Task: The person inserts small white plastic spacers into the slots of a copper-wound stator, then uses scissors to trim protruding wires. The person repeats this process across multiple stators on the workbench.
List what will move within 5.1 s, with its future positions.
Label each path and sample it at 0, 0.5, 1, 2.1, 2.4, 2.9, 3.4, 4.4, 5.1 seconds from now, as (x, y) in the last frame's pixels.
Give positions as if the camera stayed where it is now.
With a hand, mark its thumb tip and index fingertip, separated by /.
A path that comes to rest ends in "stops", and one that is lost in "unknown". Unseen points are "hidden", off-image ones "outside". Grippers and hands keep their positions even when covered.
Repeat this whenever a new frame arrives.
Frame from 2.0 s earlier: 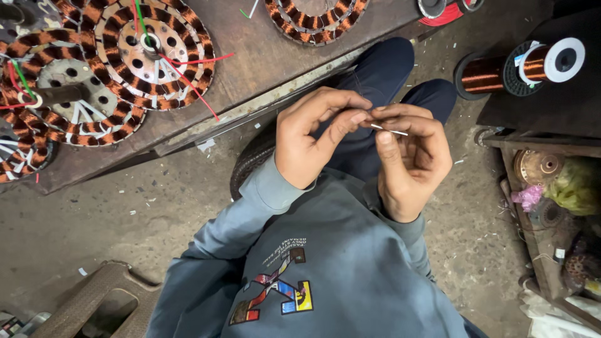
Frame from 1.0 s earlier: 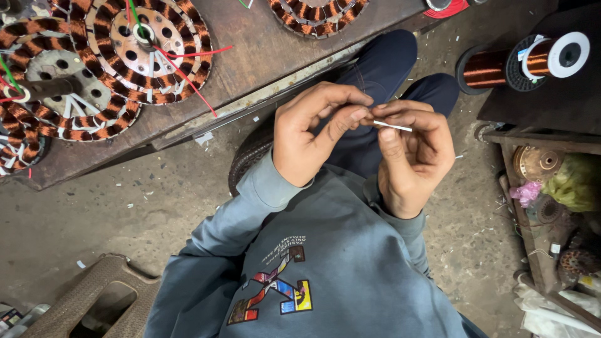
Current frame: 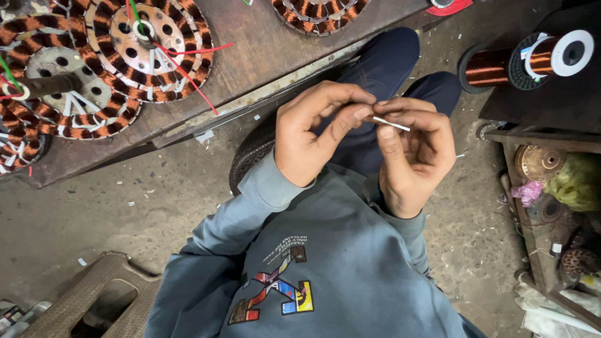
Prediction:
short white plastic sleeve: (392, 124) (397, 128) (386, 123) (408, 123) (413, 123) (412, 117) (407, 117) (405, 118) (383, 101)
left hand: (362, 111)/(364, 96) (363, 109)/(366, 96) (365, 111)/(367, 96) (359, 109)/(362, 81) (363, 115)/(368, 80) (367, 123)/(366, 85) (366, 123)/(366, 87) (361, 102)/(367, 71) (354, 90)/(368, 64)
right hand: (384, 127)/(397, 121) (390, 131)/(404, 124) (377, 127)/(393, 121) (398, 121)/(407, 117) (402, 122)/(408, 121) (405, 120)/(408, 113) (399, 120)/(404, 115) (393, 117)/(404, 117) (371, 103)/(382, 101)

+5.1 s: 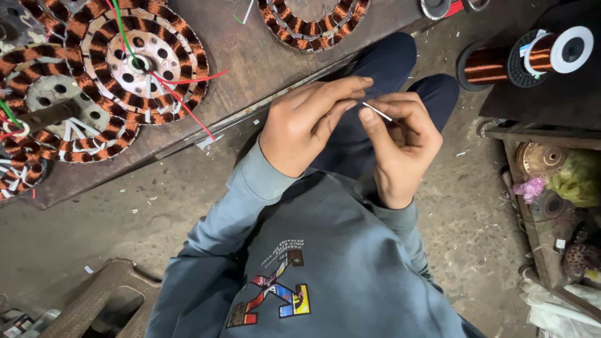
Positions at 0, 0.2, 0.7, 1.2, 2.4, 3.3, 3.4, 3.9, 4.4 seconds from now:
short white plastic sleeve: (377, 111) (372, 108) (354, 115) (335, 94) (307, 31) hidden hidden hidden hidden
copper-wound stator with bare metal shaft: (313, 8) (313, 8) (313, 8) (313, 8) (313, 8) outside outside outside outside
left hand: (348, 102)/(360, 78) (348, 105)/(363, 84) (336, 105)/(336, 82) (336, 127)/(349, 124) (338, 119)/(345, 119) (295, 31)/(297, 9) (291, 33)/(297, 12) (288, 31)/(302, 6) (245, 19)/outside
right hand: (366, 113)/(376, 111) (359, 112)/(370, 107) (369, 119)/(385, 125) (350, 140)/(360, 141) (317, 36)/(320, 32) (312, 42)/(309, 26) (315, 44)/(314, 28) (319, 52)/(322, 29) outside

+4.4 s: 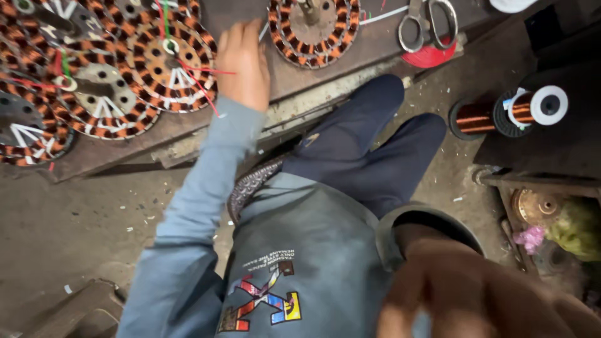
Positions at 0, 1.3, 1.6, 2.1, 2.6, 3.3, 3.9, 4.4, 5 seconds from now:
short white plastic sleeve: hidden (370, 121) (377, 121) (390, 103) (426, 60) stops
left hand: (256, 52)/(257, 21) (300, 54)/(295, 40) (307, 46)/(321, 25) (345, 56)/(344, 43) (380, 70)/(382, 54) (379, 74)/(383, 57) (378, 73)/(383, 56) (382, 71)/(386, 53) (377, 73)/(381, 57)
right hand: outside (377, 124)/(376, 118) (383, 123)/(382, 117) (386, 104)/(394, 98) (431, 65)/(443, 54) (428, 69)/(439, 61) stops

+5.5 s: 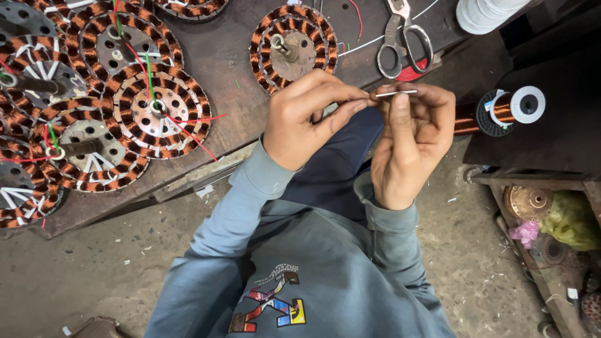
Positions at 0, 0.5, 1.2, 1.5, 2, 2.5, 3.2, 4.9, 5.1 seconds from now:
short white plastic sleeve: (396, 93) (390, 95) (368, 96) (357, 94) (342, 108) (318, 105) (313, 90) hidden hidden
copper-wound stator with bare metal shaft: (293, 51) (293, 51) (293, 51) (293, 51) (293, 51) (293, 51) (293, 51) (288, 73) (281, 79)
left hand: (359, 107)/(363, 93) (358, 106)/(359, 92) (346, 107)/(341, 98) (344, 103)/(336, 87) (330, 113)/(324, 104) (323, 131)/(326, 116) (324, 138)/(323, 127) (248, 70)/(240, 65) (265, 134)/(263, 121)
right hand: (404, 99)/(413, 91) (398, 101)/(409, 92) (371, 101)/(379, 97) (361, 98)/(370, 95) (358, 106)/(364, 107) (366, 130)/(357, 131) (318, 92)/(322, 84) (310, 94)/(310, 68) (291, 111)/(296, 78)

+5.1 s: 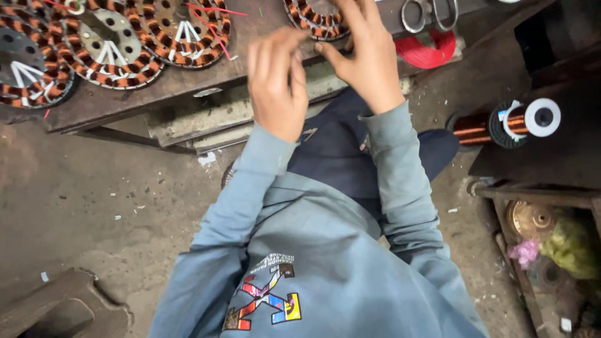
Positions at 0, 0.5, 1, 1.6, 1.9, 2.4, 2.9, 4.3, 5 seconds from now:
copper-wound stator with bare metal shaft: (320, 9) (345, 7) stops
left hand: (296, 55)/(298, 39) (335, 80)/(341, 70) (358, 68)/(364, 62) (330, 46)/(335, 43) (381, 63)/(384, 49) (360, 68)/(359, 58) (350, 54)/(343, 46) (349, 59)/(342, 49) (331, 48)/(336, 49)
right hand: (324, 43)/(338, 1) (363, 66)/(365, 65) (390, 57)/(390, 59) (375, 52)/(379, 55) (360, 85)/(364, 70) (376, 44)/(375, 55) (380, 51)/(375, 61) (373, 40)/(371, 51) (372, 44)/(379, 54)

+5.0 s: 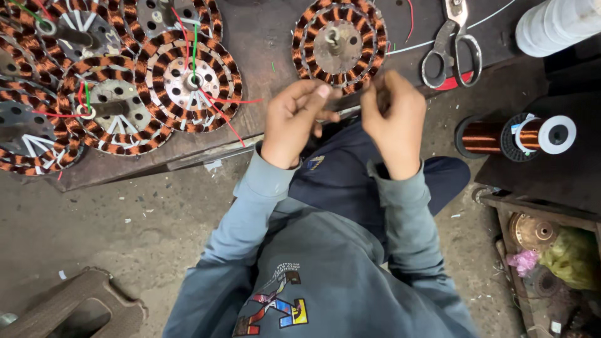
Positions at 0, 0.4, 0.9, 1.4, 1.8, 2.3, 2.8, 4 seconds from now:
copper-wound stator with bare metal shaft: (338, 45) (338, 45) (338, 45) (334, 33) (332, 29) (333, 30) (333, 27) (340, 30)
left hand: (323, 92)/(329, 90) (350, 116)/(349, 107) (337, 97)/(332, 87) (326, 61)/(327, 62) (329, 48)/(327, 53) (308, 44)/(302, 48) (300, 38)/(299, 43) (304, 54)/(309, 58)
right hand: (368, 86)/(375, 97) (360, 111)/(352, 109) (366, 71)/(375, 81) (361, 48)/(373, 52) (367, 13)/outside (363, 14)/outside (361, 50)/(372, 48) (349, 88)/(355, 91)

